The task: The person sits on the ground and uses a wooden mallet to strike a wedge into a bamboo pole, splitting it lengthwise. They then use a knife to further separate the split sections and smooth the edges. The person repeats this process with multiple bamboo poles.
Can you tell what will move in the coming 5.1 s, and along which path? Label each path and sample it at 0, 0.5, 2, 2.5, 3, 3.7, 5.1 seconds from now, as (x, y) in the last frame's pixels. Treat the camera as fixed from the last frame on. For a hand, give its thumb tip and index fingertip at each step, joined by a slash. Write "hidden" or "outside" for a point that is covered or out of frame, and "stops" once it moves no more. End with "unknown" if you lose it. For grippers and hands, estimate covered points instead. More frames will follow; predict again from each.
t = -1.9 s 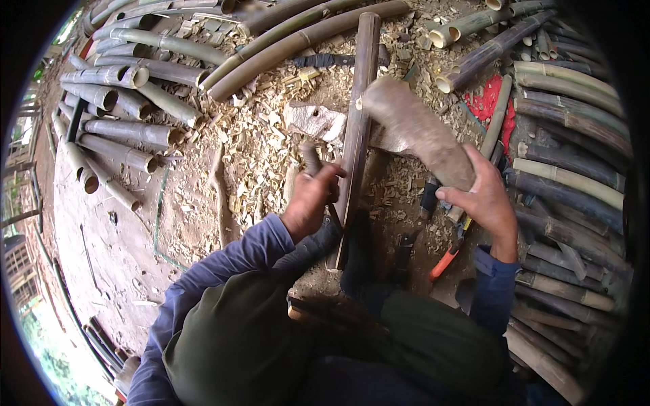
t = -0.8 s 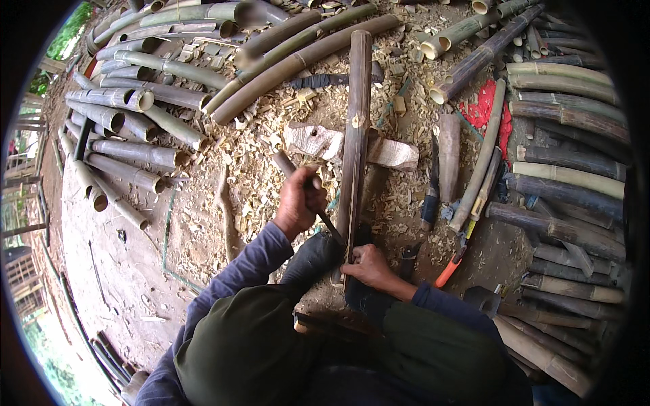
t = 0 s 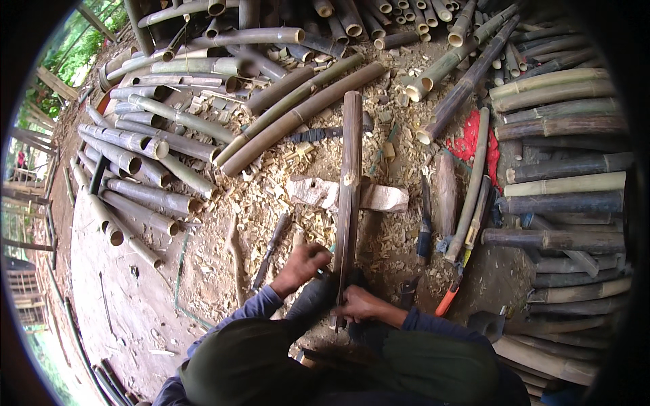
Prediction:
wooden mallet: (447, 193) (447, 193) (447, 193) (447, 193) (447, 193) (447, 193) (460, 190)
chisel with wooden handle: (271, 251) (271, 251) (271, 251) (271, 251) (271, 251) (271, 251) (293, 183)
dark brown bamboo pole: (348, 203) (346, 212) (345, 214) (320, 159) (348, 180) (344, 198) (344, 203)
long thin bamboo strip: (341, 274) (342, 291) hidden hidden hidden hidden hidden
left hand: (328, 253)/(331, 257) (349, 262)/(346, 269) (336, 212)/(336, 203) (272, 183)/(282, 135) (359, 217)/(344, 213) (353, 246)/(329, 239) (283, 153)/(294, 158)
right hand: (331, 315)/(343, 316) (333, 333)/(340, 334) (332, 245)/(343, 233) (373, 170)/(364, 144) (401, 210)/(410, 179) (374, 259)/(376, 253) (461, 206)/(455, 194)

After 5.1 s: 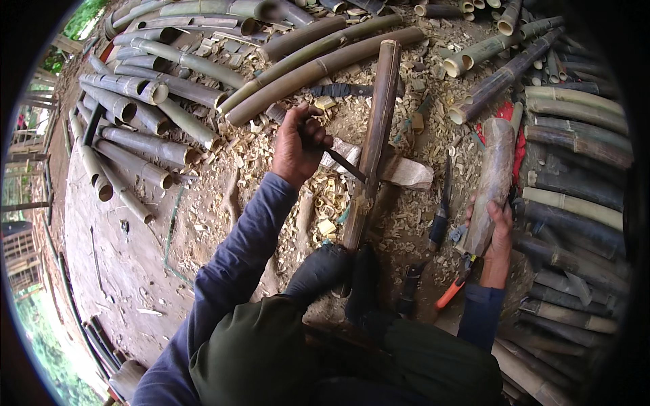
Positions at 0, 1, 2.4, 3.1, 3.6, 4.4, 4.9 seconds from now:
wooden mallet: (491, 185) (393, 101) (447, 161) (447, 161) (447, 161) (470, 153) (380, 88)
chisel with wooden handle: (317, 143) (380, 145) (349, 128) (380, 95) (380, 96) (325, 146) (371, 147)
long thin bamboo strip: hidden hidden (403, 109) (418, 109) (434, 122) (444, 62) (444, 62)
left hand: (304, 105)/(316, 112) (404, 128)/(400, 140) (361, 99)/(356, 105) (392, 113)/(366, 100) (394, 111)/(369, 99) (309, 102)/(326, 118) (397, 130)/(389, 138)
right hand: (491, 203)/(484, 187) (440, 160)/(423, 77) (393, 124)/(381, 131) (405, 131)/(394, 141) (422, 147)/(407, 150) (477, 156)/(461, 155) (418, 141)/(398, 71)

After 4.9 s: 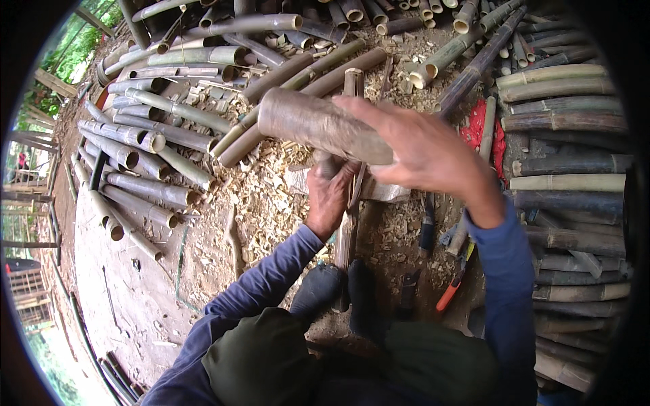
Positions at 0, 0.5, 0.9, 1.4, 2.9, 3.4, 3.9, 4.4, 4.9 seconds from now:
wooden mallet: (325, 126) (336, 136) (415, 79) (434, 127) (434, 163) (455, 164) (503, 180) (446, 157) (419, 167)
chisel with wooden handle: (327, 175) (336, 180) (311, 178) (320, 166) (391, 189) (393, 193) (404, 169) (352, 116) (346, 123)
long thin bamboo strip: (384, 86) (384, 86) (384, 86) (384, 86) hidden hidden hidden hidden (380, 136)
left hand: (359, 154)/(356, 162) (360, 165)/(360, 175) (313, 150)/(313, 162) (326, 136)/(324, 146) (409, 207)/(412, 202) (404, 210)/(402, 205) (409, 174)/(400, 172) (385, 105)/(379, 114) (364, 130)/(344, 131)
right hand: (377, 161)/(347, 104) (396, 170)/(359, 106) (436, 147)/(437, 58) (449, 177)/(459, 108) (450, 205)/(462, 153) (467, 217)/(480, 154) (500, 215)/(514, 178) (444, 178)/(465, 154) (371, 163)/(362, 172)

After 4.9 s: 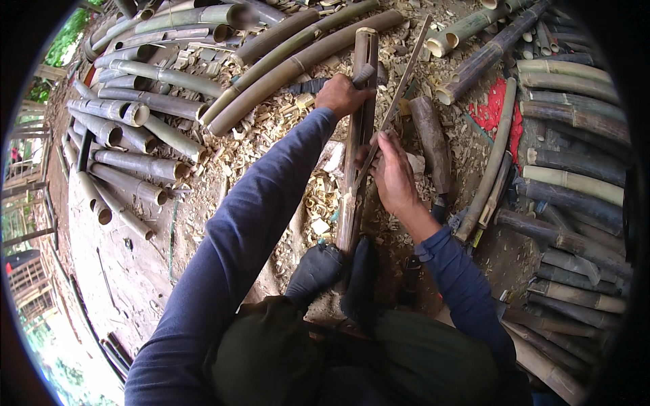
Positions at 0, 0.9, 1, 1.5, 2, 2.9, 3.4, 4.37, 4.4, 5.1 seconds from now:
wooden mallet: (432, 142) (432, 142) (432, 142) (432, 142) (432, 142) (432, 142) (432, 142) (492, 170) (494, 171) (486, 127)
chisel with wooden handle: (353, 85) (349, 97) (320, 117) (269, 200) (279, 190) (283, 200) (295, 178) (406, 157) (406, 158) (392, 159)
long thin bamboo strip: (394, 104) (443, 164) (452, 178) (593, 167) (108, 115) stops
left hand: (374, 95)/(350, 94) (370, 100)/(354, 94) (345, 114)/(331, 114) (286, 192)/(273, 197) (301, 183)/(293, 192) (305, 194)/(300, 198) (322, 164)/(323, 168) (436, 171)/(431, 166) (435, 171)/(430, 167) (421, 174)/(420, 170)
right hand: (383, 133)/(371, 143) (444, 172)/(423, 187) (457, 188)/(436, 203) (583, 221)/(577, 209) (395, 158)/(400, 164) (379, 184)/(379, 188) (525, 154)/(521, 147) (480, 189)/(474, 176) (481, 190)/(476, 176) (467, 182)/(490, 126)

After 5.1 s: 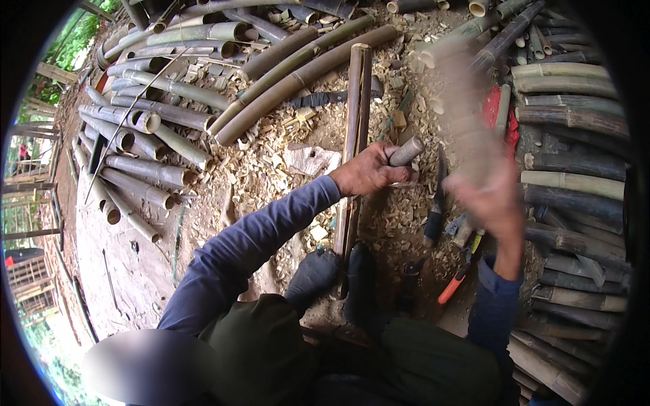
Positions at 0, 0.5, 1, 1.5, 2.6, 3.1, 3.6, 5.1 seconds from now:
wooden mallet: (469, 127) (524, 122) (488, 155) (500, 166) (533, 136) (510, 160) (342, 174) (476, 146)
chisel with wooden handle: (386, 165) (389, 170) (375, 246) (386, 171) (373, 241) (317, 175) (319, 206) (265, 198)
dark brown bamboo pole: (352, 162) (352, 162) (352, 162) (352, 162) (352, 162) (352, 162) (352, 162) (351, 187)
left hand: (413, 178)/(414, 175) (415, 186)/(413, 186) (379, 266)/(390, 256) (423, 177)/(415, 186) (388, 261)/(399, 247) (344, 154)/(347, 167) (352, 199)/(347, 194) (359, 210)/(348, 202)
right hand: (455, 182)/(476, 128) (476, 175)/(507, 133) (473, 198)/(491, 156) (483, 205)/(496, 171) (512, 177)/(521, 146) (494, 196)/(497, 169) (390, 227)/(392, 165) (383, 214)/(372, 205)

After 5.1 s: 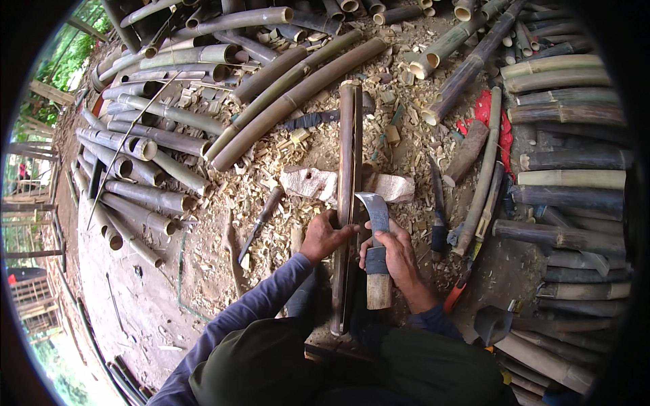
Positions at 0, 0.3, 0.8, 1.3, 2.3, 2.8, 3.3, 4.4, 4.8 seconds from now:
hooked knife with wrapped handle: (377, 249) (376, 252) (367, 237) (368, 210) (386, 209) (370, 253) (359, 245) (358, 216) (364, 139)
right hand: (378, 232)/(367, 223) (379, 235)/(367, 228) (367, 215)/(359, 213) (366, 187)/(360, 186) (381, 214)/(378, 207) (366, 268)/(373, 232) (350, 256)/(366, 226) (351, 217)/(365, 192) (353, 143)/(366, 131)

